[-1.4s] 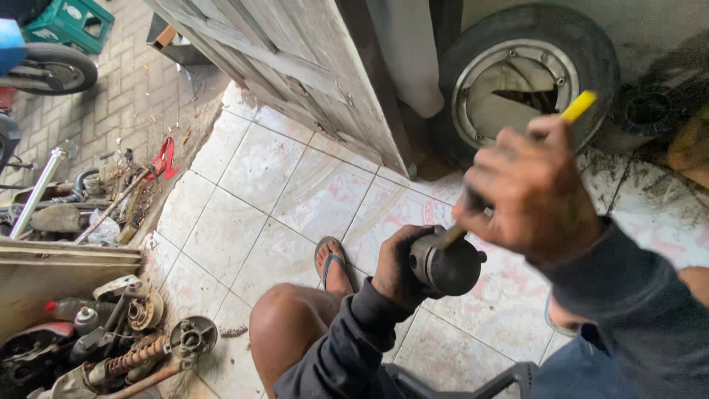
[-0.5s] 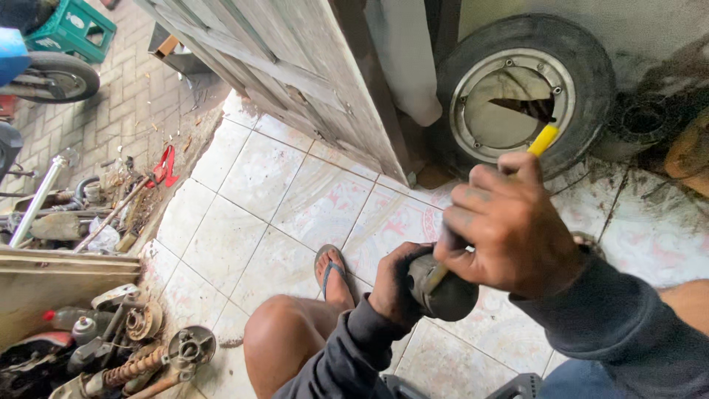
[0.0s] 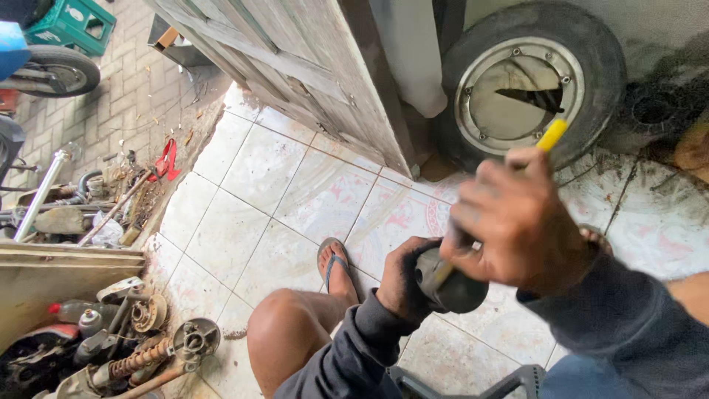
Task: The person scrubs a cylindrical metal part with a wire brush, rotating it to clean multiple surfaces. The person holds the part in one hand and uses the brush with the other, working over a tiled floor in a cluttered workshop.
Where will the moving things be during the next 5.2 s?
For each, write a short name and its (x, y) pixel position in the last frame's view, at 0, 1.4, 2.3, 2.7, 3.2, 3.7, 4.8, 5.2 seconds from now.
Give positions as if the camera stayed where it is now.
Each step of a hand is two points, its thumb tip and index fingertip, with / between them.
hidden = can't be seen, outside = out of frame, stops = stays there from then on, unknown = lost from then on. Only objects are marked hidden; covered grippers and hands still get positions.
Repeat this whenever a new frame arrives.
cylindrical metal piston: (452, 282) (443, 282) (434, 267) (446, 273) (454, 290) (444, 274) (453, 288) (450, 283)
yellow-handled wire brush: (498, 204) (497, 215) (504, 202) (514, 179) (519, 183) (505, 183) (518, 203) (504, 213)
left hand: (457, 299)/(445, 245) (454, 276)/(445, 249) (438, 263)/(428, 236) (454, 281)/(436, 242) (431, 246)/(439, 263) (423, 239)/(433, 252) (427, 245)/(440, 257) (431, 244)/(440, 250)
right hand: (439, 233)/(467, 232) (447, 228)/(469, 242) (437, 226)/(469, 228) (456, 199)/(480, 203) (473, 192)/(502, 210) (454, 195)/(479, 211) (465, 206)/(487, 223) (454, 224)/(478, 235)

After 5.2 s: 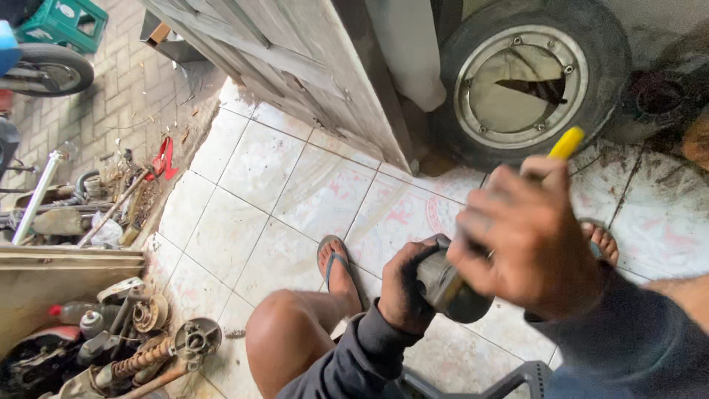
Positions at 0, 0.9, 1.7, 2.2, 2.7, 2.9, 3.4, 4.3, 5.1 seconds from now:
cylindrical metal piston: (451, 287) (446, 289) (445, 302) (431, 300) (437, 330) (444, 338) (435, 337) (438, 309) (418, 301)
yellow-handled wire brush: (507, 218) (510, 232) (541, 263) (524, 237) (488, 217) (448, 297) (453, 297) (498, 197) (457, 256)
left hand: (431, 246)/(440, 253) (441, 260)/(443, 263) (422, 264)/(458, 276) (408, 266)/(435, 277) (436, 289)/(460, 317) (439, 292)/(452, 312) (431, 290)/(459, 311) (425, 266)/(434, 274) (421, 301)/(400, 277)
right hand: (454, 231)/(480, 242) (456, 241)/(481, 256) (521, 254)/(543, 273) (463, 251)/(502, 254) (426, 264)/(460, 234) (415, 352)/(452, 327) (424, 353)/(451, 323) (438, 244)/(473, 217) (404, 289)/(447, 280)

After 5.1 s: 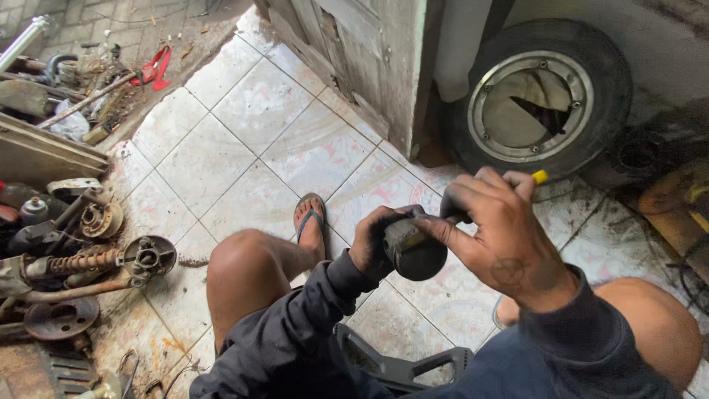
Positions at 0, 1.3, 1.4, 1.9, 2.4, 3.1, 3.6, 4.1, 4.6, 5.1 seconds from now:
cylindrical metal piston: (415, 248) (409, 236) (413, 240) (413, 238) (413, 235) (409, 233) (407, 237) (408, 233) (410, 238) (413, 242)
yellow-handled wire brush: (471, 208) (498, 201) (498, 205) (484, 212) (479, 217) (473, 214) (473, 221) (477, 214) (473, 229) (486, 224)
left hand: (418, 249)/(405, 225) (383, 205)/(412, 214) (389, 208)/(413, 217) (392, 208)/(420, 216) (412, 219)/(416, 217) (421, 238)/(397, 215) (382, 208)/(405, 215) (418, 240)/(395, 214) (393, 212)/(415, 223) (392, 213)/(419, 223)
right hand: (417, 225)/(453, 229) (440, 217)/(470, 212) (435, 217)/(469, 218) (422, 228)/(453, 227) (416, 232)/(450, 234) (413, 232)/(446, 240) (409, 235)/(444, 239) (412, 236)/(443, 230) (407, 244)/(436, 238) (419, 241)/(453, 240)

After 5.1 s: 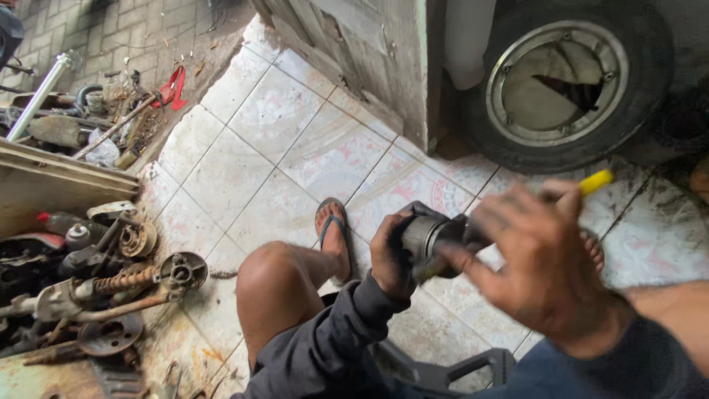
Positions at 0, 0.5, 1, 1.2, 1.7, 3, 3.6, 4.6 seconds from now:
cylindrical metal piston: (433, 244) (437, 244) (439, 238) (437, 237) (436, 245) (437, 243) (444, 250) (460, 257)
yellow-handled wire brush: (513, 225) (521, 231) (515, 228) (510, 231) (515, 240) (523, 231) (547, 218) (579, 219)
left hand: (408, 215)/(438, 223) (411, 213)/(444, 224) (418, 212)/(443, 223) (412, 209)/(439, 220) (412, 216)/(441, 229) (415, 217)/(442, 227) (413, 217)/(436, 227) (436, 247)/(432, 227)
right hand: (436, 247)/(475, 244) (447, 256)/(478, 241) (445, 253)/(476, 237) (434, 257)/(464, 237) (440, 265)/(477, 252) (455, 254)/(498, 245) (463, 250)/(498, 231) (488, 243)/(536, 241)

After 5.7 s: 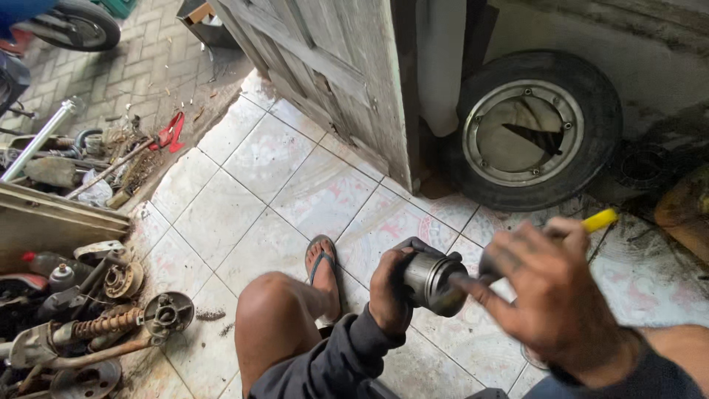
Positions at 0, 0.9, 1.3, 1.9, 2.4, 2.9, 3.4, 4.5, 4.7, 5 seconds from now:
cylindrical metal piston: (435, 283) (428, 269) (430, 276) (423, 267) (421, 275) (428, 274) (431, 276) (381, 306) (373, 314) (386, 311)
yellow-handled wire brush: (523, 258) (507, 263) (530, 242) (508, 255) (524, 248) (531, 229) (524, 234) (589, 235) (567, 233) (543, 221)
left hand: (408, 250)/(436, 261) (405, 241)/(426, 251) (402, 243)/(429, 252) (396, 239)/(413, 249) (395, 245)/(417, 254) (399, 245)/(416, 256) (405, 243)/(427, 253) (359, 264)/(386, 278) (359, 269)/(382, 291) (370, 270)/(394, 296)
right hand: (453, 282)/(486, 271) (437, 288)/(466, 266) (461, 258)/(499, 253) (441, 274)/(469, 260) (448, 269)/(479, 255) (458, 249)/(487, 222) (453, 251)/(493, 249) (581, 220)/(590, 239) (561, 223)/(571, 238) (554, 208)/(545, 232)

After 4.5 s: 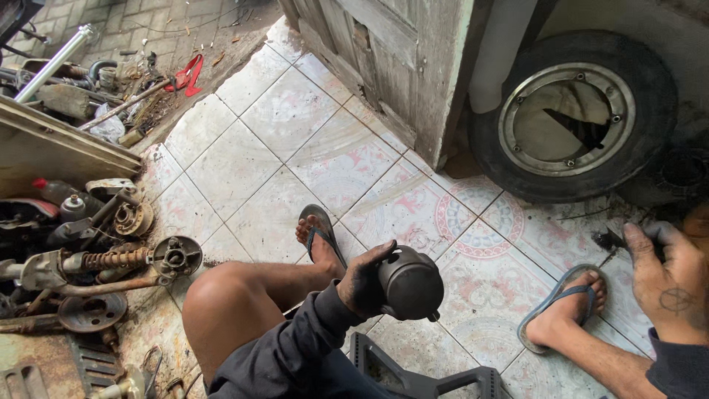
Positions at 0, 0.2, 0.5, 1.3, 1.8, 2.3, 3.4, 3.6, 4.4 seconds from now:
cylindrical metal piston: (411, 285) (404, 291) (421, 290) (461, 255) (461, 263) (470, 255) (479, 271) (484, 257) (485, 253)
yellow-handled wire brush: (637, 244) (615, 239) (601, 222) (576, 237) (570, 262) (650, 228) (654, 216) (583, 245) (601, 228)
left hand: (393, 240)/(419, 258) (394, 245)/(416, 270) (409, 248)/(432, 277) (444, 212)/(485, 248) (458, 222)/(489, 249) (465, 221)/(468, 222) (480, 231)/(510, 247) (483, 227)/(504, 243) (474, 217)/(481, 234)
right hand: (632, 227)/(636, 248) (612, 227)/(618, 244) (619, 210)/(598, 233) (529, 255)/(546, 248) (514, 285)/(540, 277) (599, 241)/(606, 237) (576, 218)/(610, 214) (518, 264)/(547, 251) (531, 245)/(552, 238)

